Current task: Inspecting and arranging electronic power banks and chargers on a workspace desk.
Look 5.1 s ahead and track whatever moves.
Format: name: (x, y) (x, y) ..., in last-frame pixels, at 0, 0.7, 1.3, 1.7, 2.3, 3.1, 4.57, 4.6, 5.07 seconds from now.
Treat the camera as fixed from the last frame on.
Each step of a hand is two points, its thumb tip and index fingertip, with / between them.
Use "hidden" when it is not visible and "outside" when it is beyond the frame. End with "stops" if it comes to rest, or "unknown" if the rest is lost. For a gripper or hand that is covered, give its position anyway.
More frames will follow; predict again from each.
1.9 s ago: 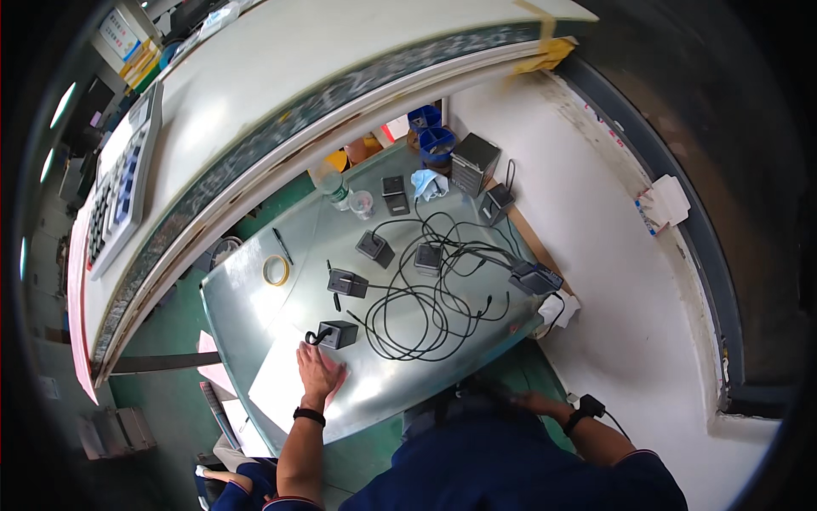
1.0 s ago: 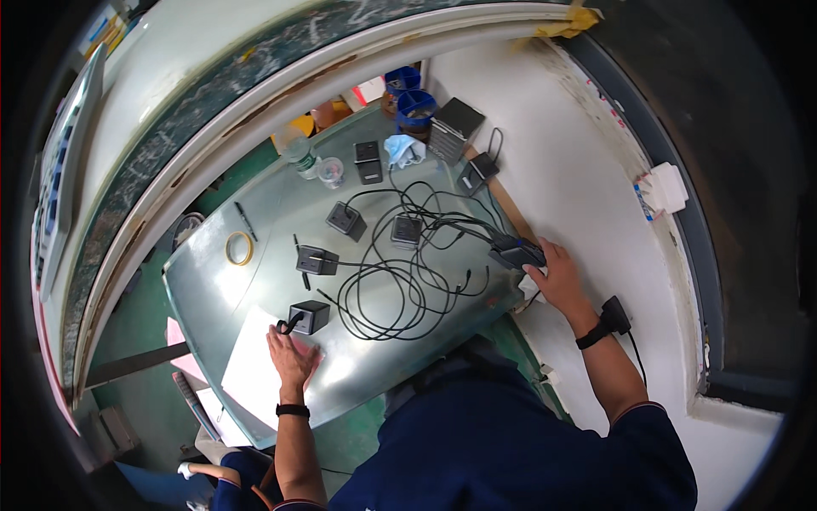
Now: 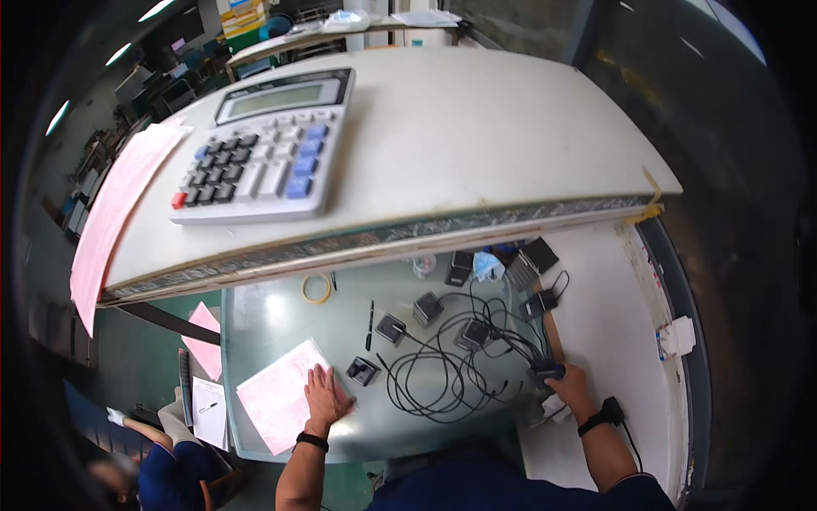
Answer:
large black boxy charging station: (531, 263) (531, 263) (531, 263) (528, 267) (530, 262) (506, 298) stops
left hand: (352, 402)/(330, 369) (345, 401)/(323, 379) (330, 412)/(314, 396) stops
right hand: (546, 382)/(558, 371) (545, 383)/(558, 370) (551, 378)/(561, 363) (534, 282)/(547, 253) (545, 276)/(544, 226) (478, 265)/(467, 240) (438, 307)/(432, 281) (438, 306)/(431, 281) (452, 313)/(445, 301)

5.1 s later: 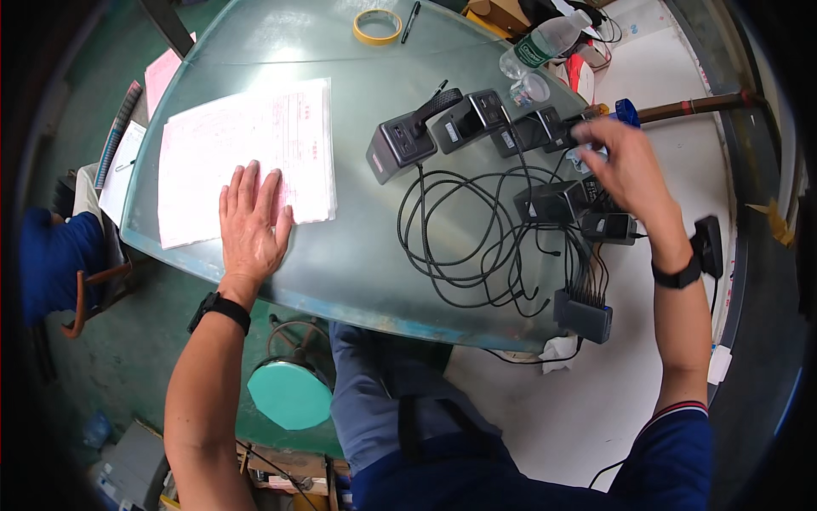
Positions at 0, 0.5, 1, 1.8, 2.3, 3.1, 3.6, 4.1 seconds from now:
right hand: (585, 153)/(584, 132) (581, 229)/(602, 206) (560, 214)/(573, 221) (394, 255)/(398, 220) (417, 285)/(419, 251) (418, 337)/(413, 303) (440, 333)/(440, 299) (407, 351)/(395, 323)

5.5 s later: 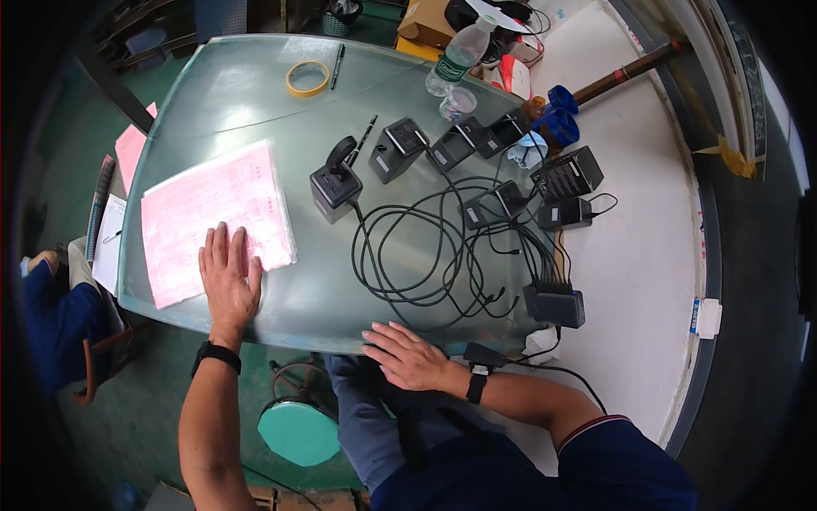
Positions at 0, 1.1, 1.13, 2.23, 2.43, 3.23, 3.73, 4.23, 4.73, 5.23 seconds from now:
left hand: (252, 260)/(239, 229) (263, 272)/(251, 239) (262, 288)/(247, 255) (342, 474)/(339, 471) (322, 475)/(320, 472) (164, 428)/(165, 429) (180, 416)/(181, 411) (160, 408)/(164, 411) (166, 405)/(169, 407) (170, 408)/(174, 407)
right hand: (387, 369)/(368, 347) (397, 359)/(373, 336) (396, 359)/(373, 335) (326, 275)/(313, 250) (328, 283)/(314, 255) (227, 325)/(219, 282) (222, 288)/(229, 252) (365, 280)/(400, 264) (402, 285)/(417, 280) (399, 291)/(415, 283)

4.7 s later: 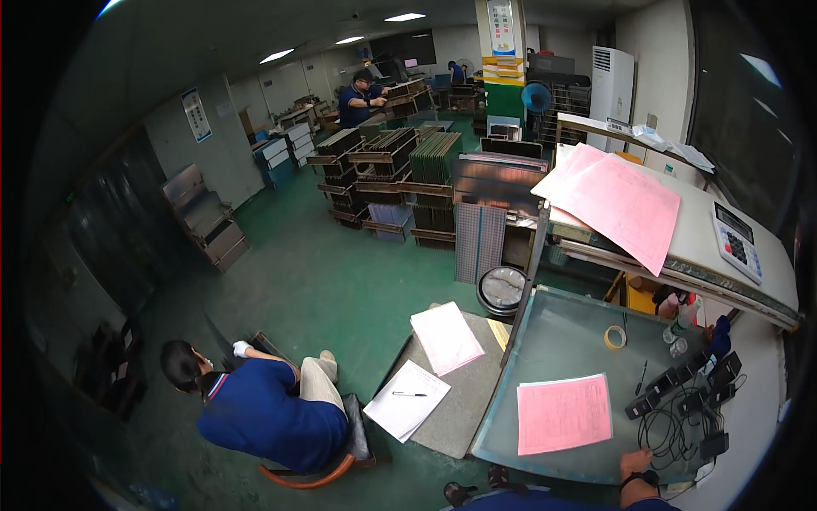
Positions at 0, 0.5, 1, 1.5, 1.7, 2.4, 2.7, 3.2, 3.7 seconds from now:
right hand: (632, 455)/(640, 452) (629, 460)/(637, 454) (622, 459)/(634, 451) (623, 459)/(635, 454) (624, 460)/(638, 453) (627, 459)/(628, 463) stops

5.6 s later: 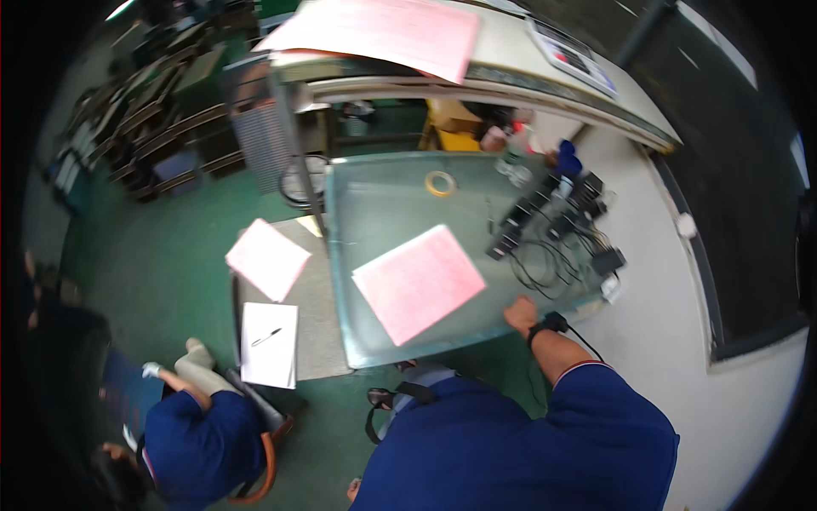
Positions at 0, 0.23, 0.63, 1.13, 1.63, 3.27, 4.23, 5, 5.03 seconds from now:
left hand: (363, 474)/(362, 470) (353, 466)/(353, 464) (365, 472)/(362, 471) (379, 465)/(376, 465) (388, 474)/(384, 472) (374, 504)/(368, 502) outside outside outside
right hand: (517, 307)/(525, 299) (554, 282)/(568, 263) (523, 301)/(522, 300) (520, 290)/(524, 288) (522, 293)/(529, 281) (519, 263)/(512, 260) (313, 485)/(303, 472) outside outside

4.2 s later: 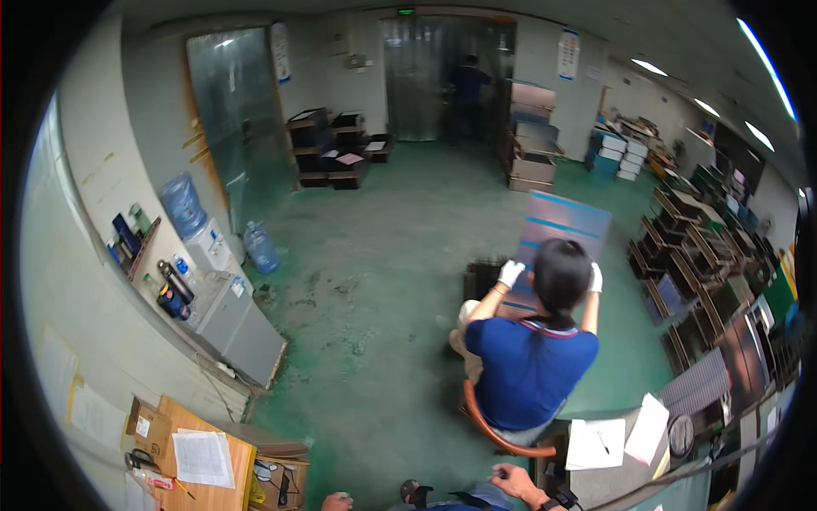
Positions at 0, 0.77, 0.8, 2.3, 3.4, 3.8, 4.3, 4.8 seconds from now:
left hand: (350, 500)/(351, 499) (305, 374)/(306, 377) (303, 365)/(304, 367) (479, 455)/(484, 455) (625, 506)/(633, 489) outside/(642, 492) (638, 510)/(645, 493) (638, 505)/(646, 488)
right hand: (489, 480)/(497, 469) (400, 317)/(406, 315) (401, 314)/(408, 313) outside unknown

